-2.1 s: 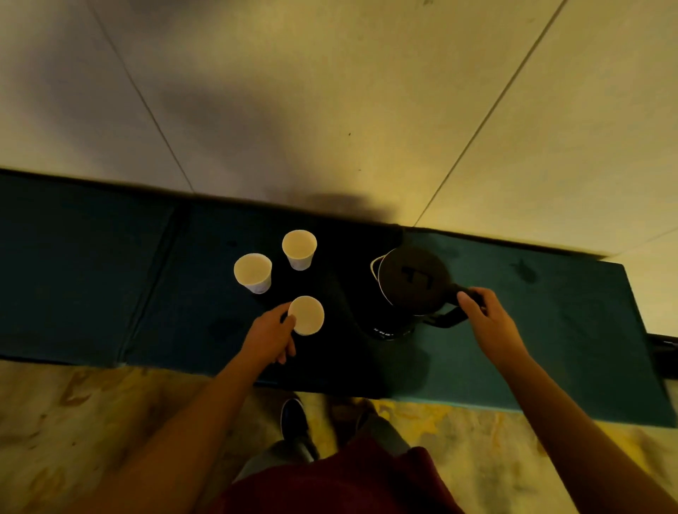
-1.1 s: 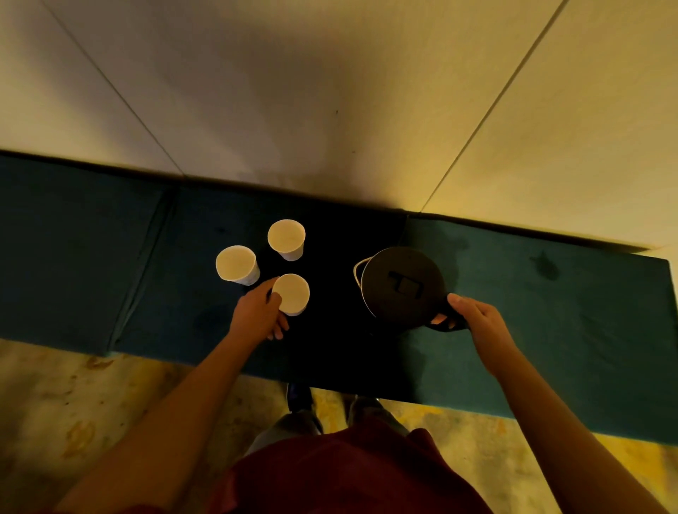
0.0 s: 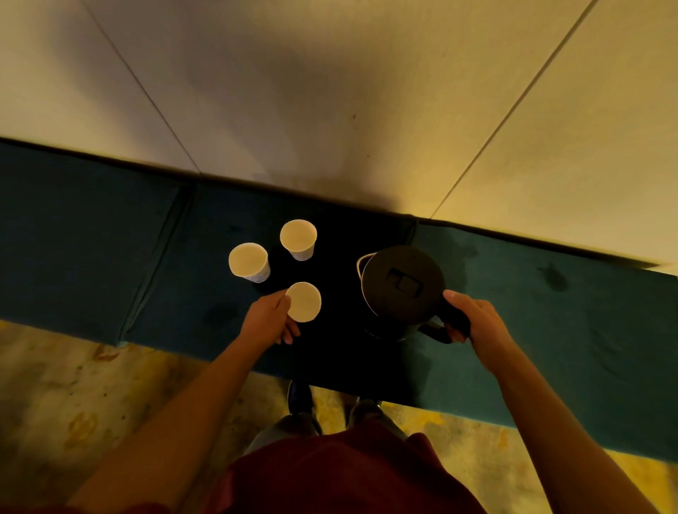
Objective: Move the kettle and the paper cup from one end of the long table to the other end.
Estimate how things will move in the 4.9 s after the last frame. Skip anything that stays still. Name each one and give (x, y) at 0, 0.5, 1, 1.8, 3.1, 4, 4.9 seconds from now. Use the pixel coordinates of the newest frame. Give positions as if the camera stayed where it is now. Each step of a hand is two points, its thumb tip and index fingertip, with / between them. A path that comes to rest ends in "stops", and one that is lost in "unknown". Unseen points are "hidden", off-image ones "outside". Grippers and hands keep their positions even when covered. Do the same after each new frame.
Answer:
black electric kettle: (402, 293) (398, 292) (399, 291) (399, 291) (281, 313) outside outside
white paper cup: (303, 302) (299, 303) (292, 294) (296, 292) (202, 360) outside outside
white paper cup: (299, 240) (299, 240) (299, 240) (296, 238) (146, 346) outside outside
white paper cup: (250, 262) (250, 262) (250, 262) (245, 262) (181, 395) outside outside
left hand: (285, 299)/(293, 292) (280, 301)/(287, 294) (278, 297)/(271, 286) (296, 283)/(301, 256) (182, 363)/(170, 366) outside outside
right hand: (443, 289)/(450, 328) (441, 292)/(447, 330) (441, 291)/(446, 328) (440, 290)/(446, 326) (329, 282)/(361, 317) outside outside

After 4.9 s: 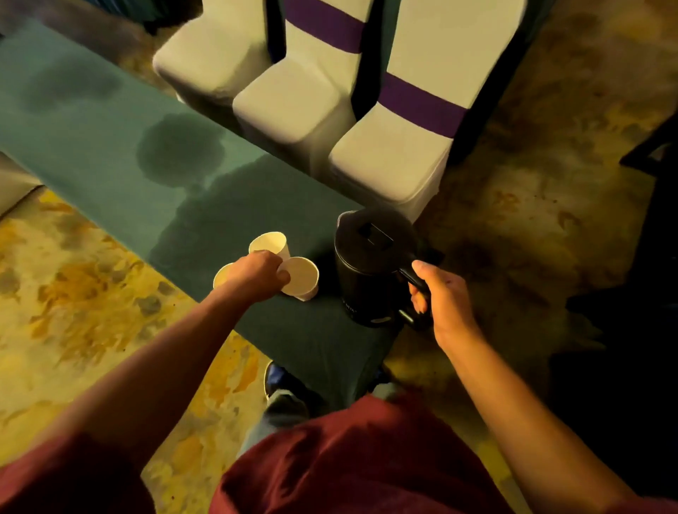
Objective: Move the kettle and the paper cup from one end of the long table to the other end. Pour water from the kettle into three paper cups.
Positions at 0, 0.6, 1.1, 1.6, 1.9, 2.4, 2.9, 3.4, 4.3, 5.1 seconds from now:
black electric kettle: (376, 265) (349, 300) (349, 306) stops
white paper cup: (300, 279) (285, 284) (292, 263) (293, 259) (301, 256) (287, 277) (285, 284) (269, 283) (275, 287) (284, 285)
white paper cup: (270, 246) (270, 245) (278, 226) (294, 219) (286, 223) (278, 234) stops
white paper cup: (224, 277) (223, 255) (231, 233) (251, 218) (237, 217) (218, 229) (216, 244) (224, 249) (235, 259) (235, 259)
left hand: (281, 273)/(277, 280) (270, 270)/(265, 273) (277, 248)/(272, 251) (288, 241)/(287, 236) (276, 245)/(282, 241) (253, 249)/(259, 255) (248, 264)/(237, 269) (249, 280)/(249, 282) (269, 289)/(259, 312) (271, 283)/(263, 304)
right hand: (413, 262)/(410, 289) (371, 329)/(353, 343) (393, 313)/(389, 319) (256, 267)/(295, 251) (268, 274)/(298, 264) (265, 296)/(283, 288) (262, 305)/(280, 296) (269, 311)/(289, 289) (361, 340)/(370, 338) (361, 337)/(349, 374)

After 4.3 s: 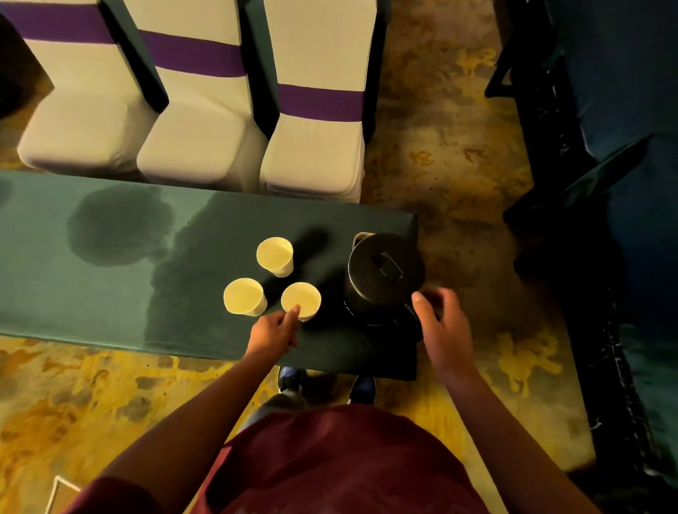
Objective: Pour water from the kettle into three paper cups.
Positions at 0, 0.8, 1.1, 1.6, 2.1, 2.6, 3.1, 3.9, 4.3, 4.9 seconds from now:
black electric kettle: (382, 283) (382, 280) (378, 275) (374, 294) (362, 322) (357, 322) (355, 320) (353, 323) (352, 319) (354, 308)
left hand: (297, 305)/(297, 330) (294, 299)/(295, 322) (292, 299)/(295, 321) (293, 297)/(296, 318) (293, 299)/(294, 318) (294, 299)/(295, 319) (294, 298)/(295, 318) (293, 297)/(294, 319) (293, 298)/(294, 318) (277, 310)/(280, 325)
right hand: (415, 296)/(416, 294) (409, 296)/(414, 332) (411, 283)/(415, 317) (414, 291)/(421, 322) (385, 311)/(402, 344) (377, 308)/(393, 339) (367, 300)/(386, 333) (356, 300)/(377, 333) (360, 303)/(380, 333) (386, 302)/(392, 327)

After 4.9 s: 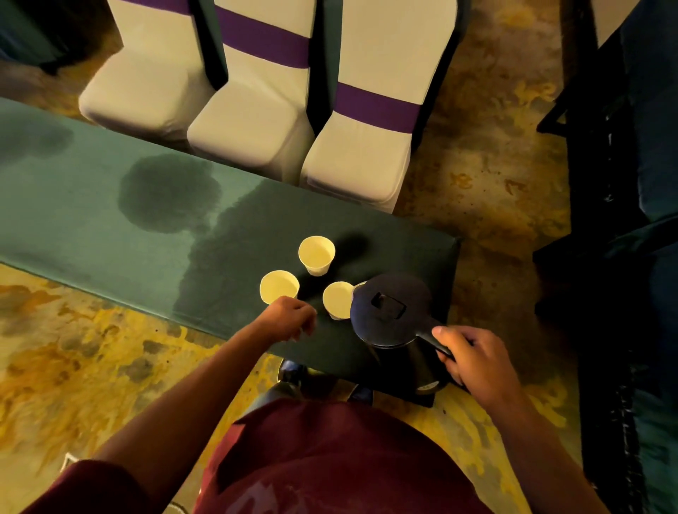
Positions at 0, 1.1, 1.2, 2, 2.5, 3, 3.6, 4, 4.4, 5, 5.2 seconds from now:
black electric kettle: (398, 326) (395, 253) (392, 252) (364, 237) (362, 234) (359, 235) (355, 235) (356, 235) (357, 236) (369, 230) (380, 229)
white paper cup: (317, 255) (318, 251) (320, 243) stops
left hand: (310, 310)/(312, 325) (302, 238)/(308, 236) (304, 232)/(310, 230) (308, 227)/(312, 230) (307, 226)/(311, 229) (307, 224)/(312, 227) (306, 225)/(311, 227) (306, 225)/(311, 227) (306, 224)/(311, 227) (295, 221)/(297, 228) (287, 236)/(285, 240)
right hand: (437, 329)/(435, 355) (434, 256)/(433, 282) (431, 252)/(427, 277) (388, 223)/(391, 248) (382, 218)/(389, 247) (375, 218)/(386, 246) (364, 212)/(379, 244) (366, 214)/(380, 245) (368, 215)/(382, 246) (405, 223)/(401, 249) (422, 227)/(418, 253)

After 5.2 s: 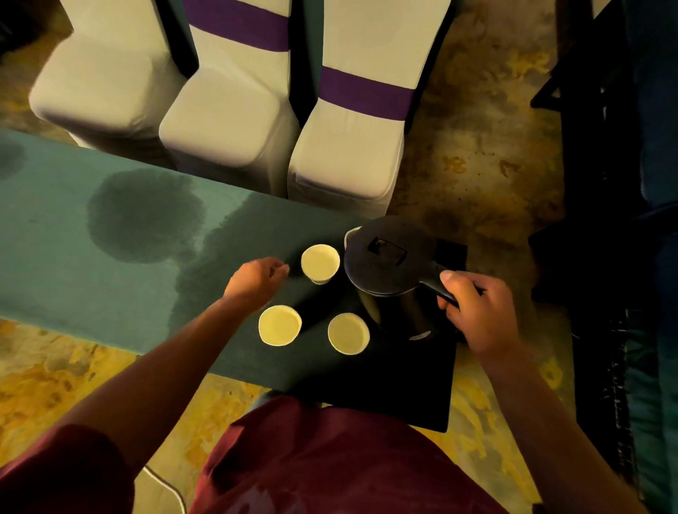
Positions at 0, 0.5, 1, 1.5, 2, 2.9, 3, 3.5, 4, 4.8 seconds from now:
black electric kettle: (393, 273) (434, 342) (370, 412) (306, 410) (283, 391) (261, 400) (260, 400) (264, 401) (268, 403) (288, 397)
white paper cup: (280, 325) (282, 326) (277, 318) (260, 317) (259, 321) (265, 326) stops
left hand: (283, 265)/(281, 266) (270, 317)/(273, 314) (258, 310)/(263, 325) (242, 310)/(248, 319) (243, 312)/(245, 328) (244, 319)/(264, 315) (243, 319)/(262, 316) (243, 319)/(260, 319) (245, 316)/(260, 315) (244, 298)/(245, 315)
right hand: (443, 274)/(436, 299) (516, 348)/(499, 380) (443, 439)/(436, 474) (359, 434)/(360, 479) (310, 383)/(313, 427) (271, 378)/(280, 415) (270, 377)/(280, 413) (272, 377)/(284, 414) (276, 380)/(284, 416) (344, 422)/(333, 442)

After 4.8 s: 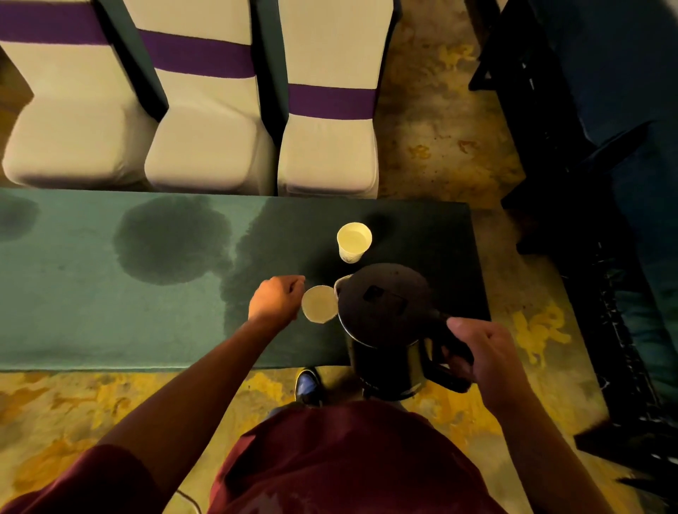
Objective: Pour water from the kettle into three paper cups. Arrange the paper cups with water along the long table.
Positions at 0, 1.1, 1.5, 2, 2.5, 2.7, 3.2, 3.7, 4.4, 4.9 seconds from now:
black electric kettle: (389, 326) (475, 235) (469, 253) stops
white paper cup: (399, 291) (399, 291) (399, 291) (399, 291) (394, 292) (393, 294) (396, 287) (377, 296) (289, 256) (258, 226)
left hand: (301, 280)/(306, 294) (376, 294)/(384, 315) (377, 301)/(383, 317) (375, 316)/(378, 318) (365, 325)/(367, 322) (368, 314)/(369, 312) (371, 299)/(384, 309) (368, 287)/(375, 290) (287, 250)/(294, 247) (255, 226)/(257, 226)
right hand: (447, 326)/(439, 350) (518, 248)/(507, 264) (494, 291)/(500, 289) (463, 306)/(450, 289) (406, 286)/(407, 271) (407, 292)/(401, 282) (413, 276)/(403, 280) (400, 281)/(386, 282) (301, 236)/(284, 229) (266, 209)/(258, 209)

